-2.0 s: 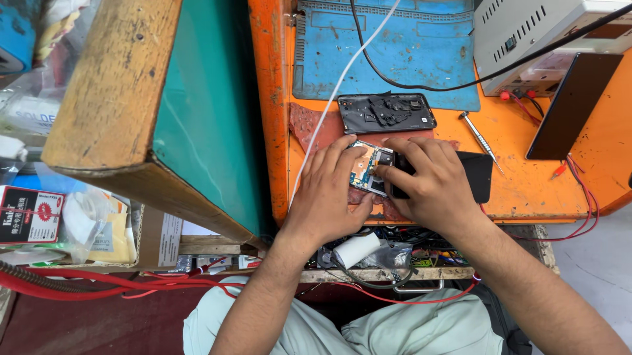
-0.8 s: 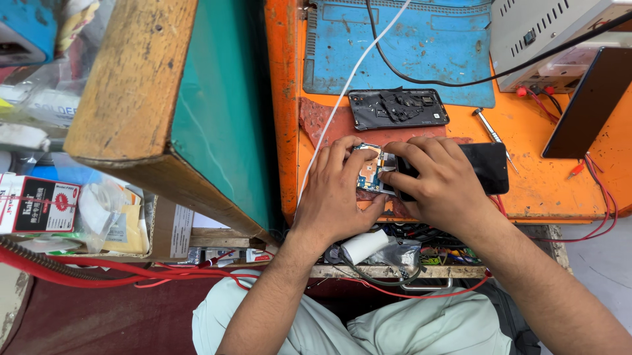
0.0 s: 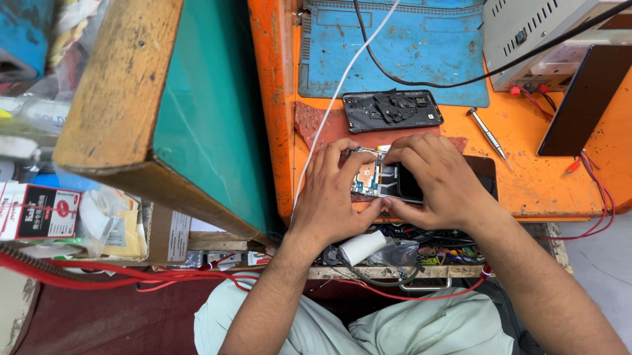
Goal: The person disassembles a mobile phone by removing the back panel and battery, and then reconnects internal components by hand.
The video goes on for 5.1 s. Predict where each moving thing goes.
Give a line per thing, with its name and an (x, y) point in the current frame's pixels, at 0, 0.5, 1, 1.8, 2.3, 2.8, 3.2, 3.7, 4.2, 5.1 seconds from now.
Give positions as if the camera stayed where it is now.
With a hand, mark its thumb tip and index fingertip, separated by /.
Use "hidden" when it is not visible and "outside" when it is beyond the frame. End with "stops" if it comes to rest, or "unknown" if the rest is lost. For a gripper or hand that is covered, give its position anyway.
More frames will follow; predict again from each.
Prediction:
black phone display panel: (449, 180) (453, 174) (454, 179) (455, 185) (454, 190) (452, 190) (451, 187) (431, 172) (409, 178) (398, 167)
phone body with exposed circuit board: (393, 177) (394, 177) (394, 179) (395, 180) (392, 180) (394, 181) (401, 178) (412, 193) (423, 196) (413, 198)
silver phone battery with yellow edges: hidden (406, 147) (406, 147) (406, 147) (406, 147) (406, 147) (406, 147) (406, 147) (434, 159) (497, 186)
left hand: (378, 201)/(370, 157) (380, 200)/(368, 152) (381, 201)/(368, 154) (381, 201)/(368, 155) (380, 201)/(369, 154) (389, 198)/(369, 155) (384, 202)/(370, 155) (416, 223)/(411, 139) (415, 216)/(408, 145) (412, 215)/(394, 141)
right hand: (389, 197)/(388, 162) (391, 194)/(378, 169) (390, 195)/(383, 170) (388, 195)/(390, 176) (387, 193)/(384, 174) (392, 199)/(390, 172) (473, 221)/(480, 151) (449, 204)/(450, 142) (442, 161)/(420, 131) (495, 192)/(506, 169)

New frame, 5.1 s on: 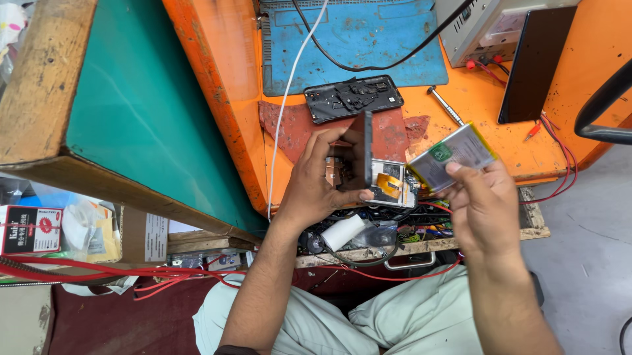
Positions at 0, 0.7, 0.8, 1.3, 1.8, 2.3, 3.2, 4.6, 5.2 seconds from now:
black phone display panel: (355, 154) (356, 139) (343, 137) (357, 154) (363, 165) (363, 164) (364, 163) stops
silver phone battery with yellow edges: (452, 159) (403, 165) (408, 165) (391, 169) (396, 184) (397, 181) (398, 185) (394, 191) (394, 188)
left hand: (375, 197)/(347, 129) (373, 194)/(342, 125) (369, 196)/(342, 127) (379, 207)/(349, 134) stops
right hand: (452, 166)/(463, 142) (415, 164)/(419, 161) (413, 159)/(421, 155) (401, 160)/(414, 138) (384, 207)/(377, 161) (387, 204)/(374, 165) (385, 211)/(367, 174) (374, 214)/(374, 171) (373, 210)/(369, 161)

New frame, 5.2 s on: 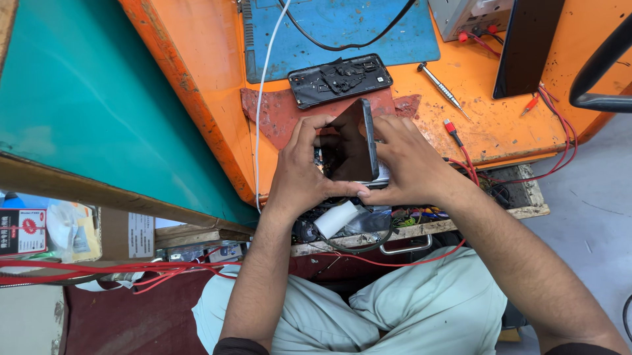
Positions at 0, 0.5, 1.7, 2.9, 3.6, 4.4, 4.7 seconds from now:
black phone display panel: (349, 144) (384, 153) (382, 141) (391, 140) (385, 145) (390, 141) (388, 140)
phone body with exposed circuit board: (363, 169) hidden (387, 159) (354, 158) (343, 157) stops
red charging cable: (451, 129) (451, 129) (493, 141) (305, 168) (319, 167) (329, 164) (326, 163)
left hand: (368, 193)/(331, 119) (373, 188)/(349, 121) (378, 176)/(348, 123) (309, 173)/(310, 161) (335, 176)/(335, 160) (338, 171)/(340, 159) (333, 169)/(332, 160)
right hand: (362, 196)/(356, 146) (425, 178)/(437, 123) (454, 175)/(468, 175) (359, 183)/(333, 125) (359, 166)/(341, 128) (348, 156)/(348, 145) (349, 158)/(347, 146)

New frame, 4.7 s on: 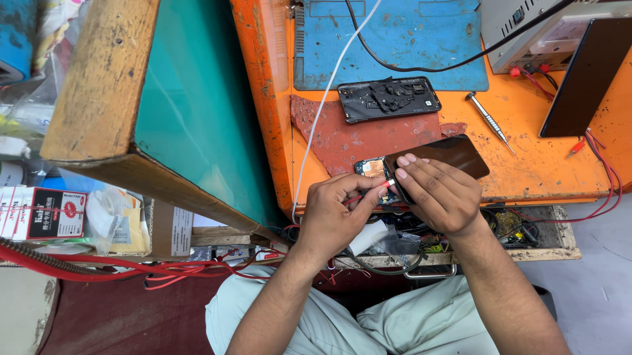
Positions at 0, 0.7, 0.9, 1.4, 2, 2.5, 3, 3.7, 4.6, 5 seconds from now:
phone body with exposed circuit board: (389, 177) (395, 181) (400, 184) (424, 190) (404, 195) (413, 193) (418, 199) stops
red charging cable: (386, 184) (376, 184) (366, 186) (377, 185) (363, 189) (373, 185) stops
left hand: (383, 189)/(382, 180) (383, 188)/(380, 181) (383, 187)/(380, 179) (385, 197)/(381, 176) (372, 201)/(363, 175) (381, 202)/(373, 176) (375, 220)/(366, 197) unknown
right hand: (399, 180)/(401, 168) (397, 182)/(392, 169) (387, 217)/(404, 180) (494, 202)/(489, 198) (467, 196)/(473, 190) (466, 189)/(474, 184) (462, 191)/(469, 186) (459, 189)/(465, 183) (460, 186)/(466, 182) (465, 196)/(472, 192)

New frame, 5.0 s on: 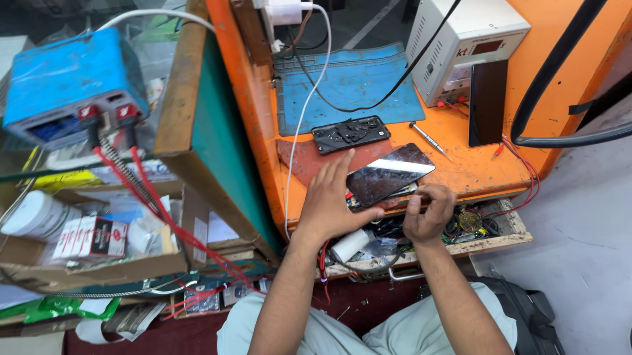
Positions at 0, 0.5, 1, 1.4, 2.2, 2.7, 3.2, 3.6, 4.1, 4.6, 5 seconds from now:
phone body with exposed circuit board: (380, 191) (375, 179) (373, 184) stops
left hand: (378, 215)/(348, 149) (354, 208)/(340, 153) (352, 195)/(346, 162) (352, 198)/(350, 167) stops
right hand: (415, 193)/(421, 189) (417, 189)/(433, 178) (378, 211)/(377, 199) (382, 209)/(378, 202) stops

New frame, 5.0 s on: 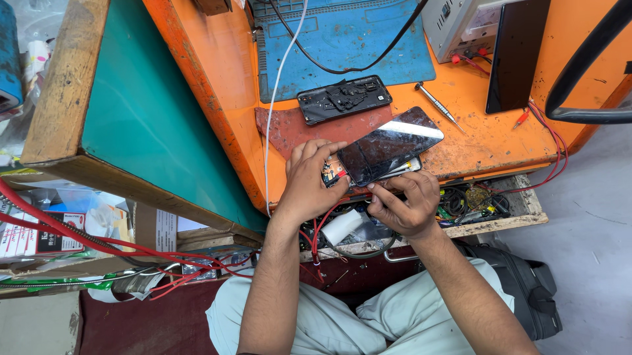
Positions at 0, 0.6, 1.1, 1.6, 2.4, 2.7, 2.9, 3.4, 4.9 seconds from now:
black phone display panel: (389, 147) (389, 147) (388, 147) (389, 148) (399, 159) stops
left hand: (344, 183)/(343, 144) (345, 183)/(344, 144) (344, 183)/(343, 144) (345, 183)/(343, 145) (348, 192)/(351, 152) stops
right hand: (374, 192)/(370, 187) (375, 192)/(370, 187) (374, 191)/(369, 187) (400, 184)/(407, 169) (413, 177)/(458, 150) (413, 178)/(465, 151) (411, 181)/(477, 153) (406, 187)/(460, 163) (414, 190)/(470, 154)

